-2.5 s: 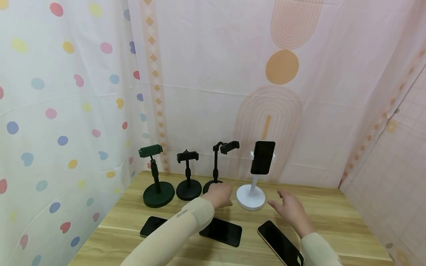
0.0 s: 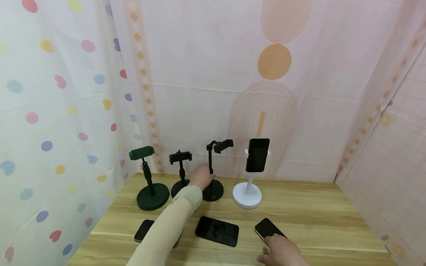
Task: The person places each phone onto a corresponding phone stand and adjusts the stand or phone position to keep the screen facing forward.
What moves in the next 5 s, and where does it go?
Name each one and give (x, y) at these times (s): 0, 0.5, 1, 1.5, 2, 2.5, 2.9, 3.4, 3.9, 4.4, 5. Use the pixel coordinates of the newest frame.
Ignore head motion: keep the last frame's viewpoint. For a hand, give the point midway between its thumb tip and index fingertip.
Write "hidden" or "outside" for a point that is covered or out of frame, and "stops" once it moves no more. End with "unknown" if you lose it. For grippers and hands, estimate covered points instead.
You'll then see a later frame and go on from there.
tall black phone stand: (211, 169) (211, 170) (215, 171) (219, 175) stops
black phone with gold edge: (273, 236) (273, 236) (273, 236) (273, 236) (273, 236) (269, 235) (267, 236) (265, 236) (264, 237) (264, 237) hidden
left hand: (202, 174) (203, 172) (208, 173) (211, 178) (211, 176) (209, 171) (208, 165) (211, 156) stops
right hand: (250, 253) (251, 253) (250, 252) (250, 252) (249, 250) (248, 243) (248, 238) (246, 236) stops

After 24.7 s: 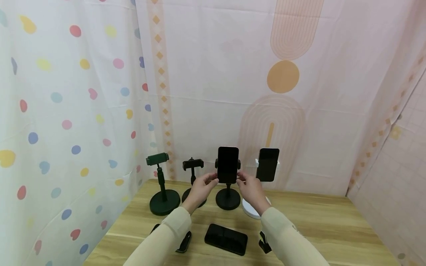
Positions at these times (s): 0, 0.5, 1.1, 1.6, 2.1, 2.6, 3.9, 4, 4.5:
left hand: (208, 176) (208, 181) (209, 188) (207, 196) (202, 203) (194, 208) (184, 184) (184, 181) (187, 179)
right hand: (227, 175) (227, 185) (230, 203) (237, 215) (245, 225) (251, 239) (265, 258) stops

